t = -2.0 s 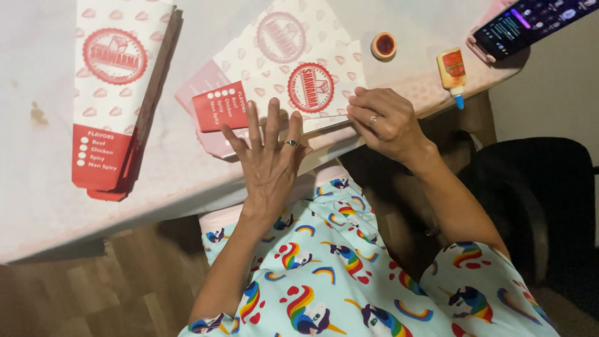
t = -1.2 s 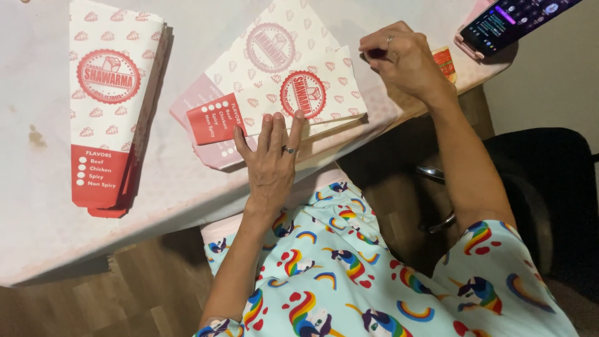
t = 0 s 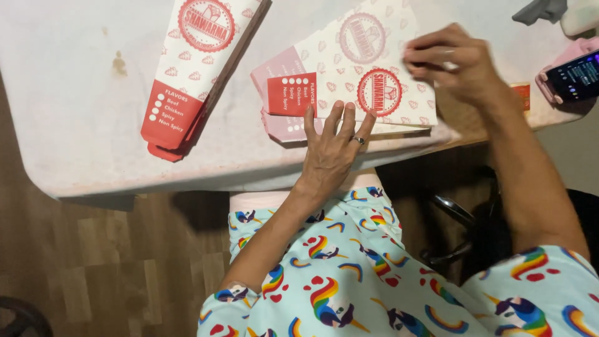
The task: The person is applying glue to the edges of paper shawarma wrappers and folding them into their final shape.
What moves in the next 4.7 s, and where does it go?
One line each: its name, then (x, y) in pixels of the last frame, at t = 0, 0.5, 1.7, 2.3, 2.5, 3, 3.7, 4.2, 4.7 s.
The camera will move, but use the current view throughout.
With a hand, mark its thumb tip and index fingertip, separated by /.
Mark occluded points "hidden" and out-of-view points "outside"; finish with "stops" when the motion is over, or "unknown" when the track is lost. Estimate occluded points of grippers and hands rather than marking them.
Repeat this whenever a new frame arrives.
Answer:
red and white shawarma wrapper: (351, 95) (371, 84) (355, 91) (211, 53) (212, 54) (201, 53) (193, 56) stops
red and white shawarma wrapper: (346, 50) (346, 50) (346, 50) (346, 50) (346, 50) (346, 50) (346, 50) (351, 82) (350, 82)
left hand: (350, 129)/(372, 112) (350, 134)/(364, 125) (344, 113)/(383, 99) (192, 46)/(196, 41) (245, 70)/(190, 41) (225, 78)/(184, 40) (255, 83)/(238, 51) (330, 134)/(327, 133) (329, 133)/(327, 132)
right hand: (405, 71)/(403, 54) (274, 99)/(260, 91) (454, 68)/(454, 55) (454, 65)/(453, 54) (454, 68)/(453, 54) (455, 70)/(455, 51) (415, 109)/(422, 94) (378, 131)/(380, 125) (378, 129)/(380, 125)

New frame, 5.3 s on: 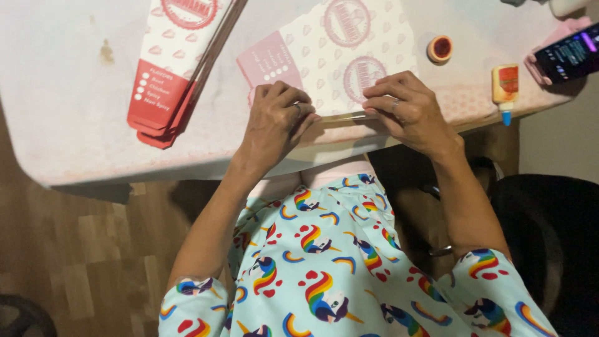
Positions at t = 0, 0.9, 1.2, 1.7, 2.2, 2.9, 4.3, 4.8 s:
red and white shawarma wrapper: (330, 60) (346, 56) (347, 56) (346, 57) (346, 57) (334, 60) (327, 61) (326, 61)
left hand: (317, 114)/(311, 114) (314, 107)/(311, 109) (315, 109)/(312, 110) (283, 116)/(283, 115) (280, 116)/(274, 117) (276, 118)/(268, 120) (270, 112)/(264, 122) (271, 112)/(264, 122)
right hand: (365, 106)/(364, 105) (350, 107)/(357, 106) (328, 113)/(329, 110) (327, 112)/(329, 111) (321, 115)/(326, 114) (323, 113)/(327, 113) (311, 112)/(314, 108) (315, 115)/(314, 106)

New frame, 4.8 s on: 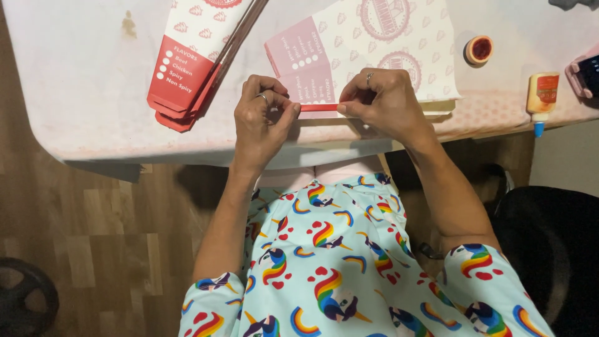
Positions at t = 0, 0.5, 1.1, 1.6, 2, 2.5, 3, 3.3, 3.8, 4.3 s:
small round jar with red center: (478, 50) (478, 50) (478, 50) (478, 50) (478, 50) (478, 50) (478, 50) (478, 50) (481, 45) (415, 92)
left hand: (298, 102)/(290, 112) (312, 104)/(319, 107) (322, 133)/(337, 106) (339, 145)/(351, 103) (342, 151)/(365, 102) (340, 144)/(364, 102) (338, 142)/(361, 101) (339, 140)/(361, 100) (341, 137)/(361, 101) (336, 138)/(355, 101)
right hand: (342, 108)/(342, 99) (346, 107)/(345, 99) (370, 102)/(374, 99) (370, 104)/(382, 99) (400, 100)/(407, 98) (401, 104)/(406, 99) (412, 99)/(423, 96) (432, 96)/(443, 92) (470, 54)/(484, 48) (407, 102)/(410, 90)

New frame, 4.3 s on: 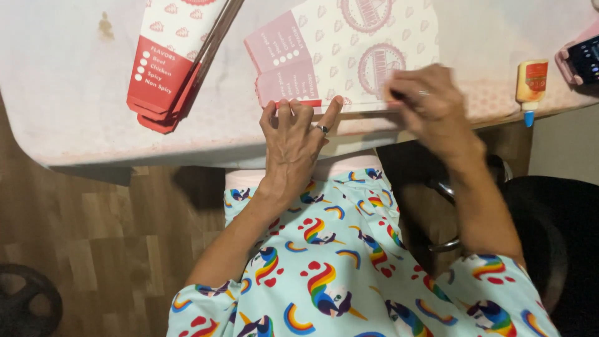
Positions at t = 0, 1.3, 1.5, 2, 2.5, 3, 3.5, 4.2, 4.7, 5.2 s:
small round jar with red center: (395, 92) (428, 95) (342, 108) (311, 103) (304, 104) (316, 103) (249, 107) (233, 101) (228, 102) (228, 102)
left hand: (322, 139)/(336, 102) (305, 127)/(338, 99) (328, 134)/(320, 103) (328, 139)/(304, 98) (332, 138)/(314, 98) (338, 120)/(322, 97) (260, 108)/(249, 100) (240, 104)/(226, 85) (307, 130)/(312, 123) (318, 134)/(321, 121)
right hand: (388, 102)/(390, 90) (416, 99)/(421, 90) (335, 115)/(338, 102) (305, 120)/(303, 91) (297, 113)/(300, 71) (336, 117)/(342, 104) (341, 112)/(341, 105) (338, 110)/(340, 104) (344, 102)/(345, 105) (340, 94)/(342, 99)

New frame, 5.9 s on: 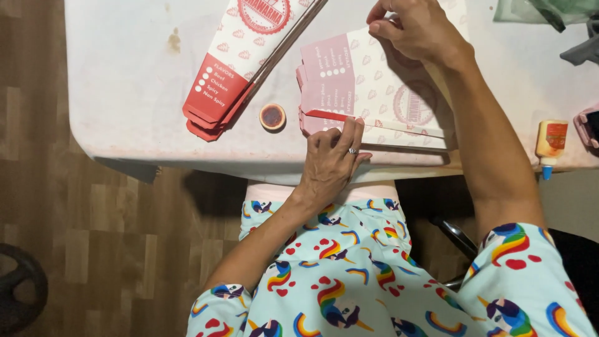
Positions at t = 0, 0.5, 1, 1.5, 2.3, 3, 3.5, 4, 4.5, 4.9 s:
small round jar with red center: (272, 117) (272, 117) (272, 117) (272, 117) (272, 117) (272, 117) (272, 117) (272, 117) (272, 117) (352, 99)
red and white shawarma wrapper: (388, 75) (391, 100) (390, 103) (393, 105) (394, 105) (397, 104) (392, 104) stops
left hand: (371, 151)/(361, 122) (370, 151)/(360, 124) (350, 127)/(349, 123) (340, 117)/(336, 121) (328, 112)/(332, 127) (343, 116)/(336, 136) (352, 124)/(357, 121) (376, 145)/(384, 119) (370, 146)/(370, 141) (365, 142)/(380, 131)
right hand: (374, 26)/(374, 26) (381, 118)/(383, 117) (373, 121)/(375, 124) (403, 130)/(403, 131) (440, 136)/(441, 133) (448, 137)/(448, 137) (449, 135)/(431, 139) (421, 150)/(421, 137) (286, 132)/(283, 122) (345, 102)/(337, 92)

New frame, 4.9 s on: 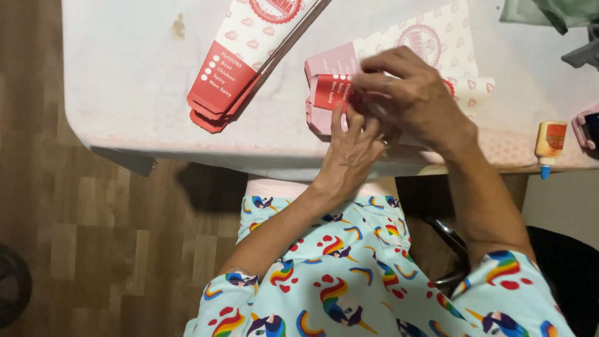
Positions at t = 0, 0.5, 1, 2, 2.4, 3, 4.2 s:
small round jar with red center: (363, 92) (320, 84) (451, 83) (508, 99) (511, 101) (522, 100) (522, 100)
red and white shawarma wrapper: (398, 98) (414, 95) (397, 97) (402, 100) (399, 98) stops
left hand: (370, 137)/(386, 126) (367, 146)/(392, 138) (363, 142)/(403, 119) (371, 130)/(406, 116) (371, 120)/(400, 115) (354, 126)/(369, 115) (369, 120)/(373, 118)
right hand: (357, 95)/(349, 84) (313, 85)/(308, 77) (436, 89)/(437, 73) (501, 104)/(510, 90) (495, 104)/(512, 90) (458, 130)/(461, 130) (456, 129)/(459, 131)

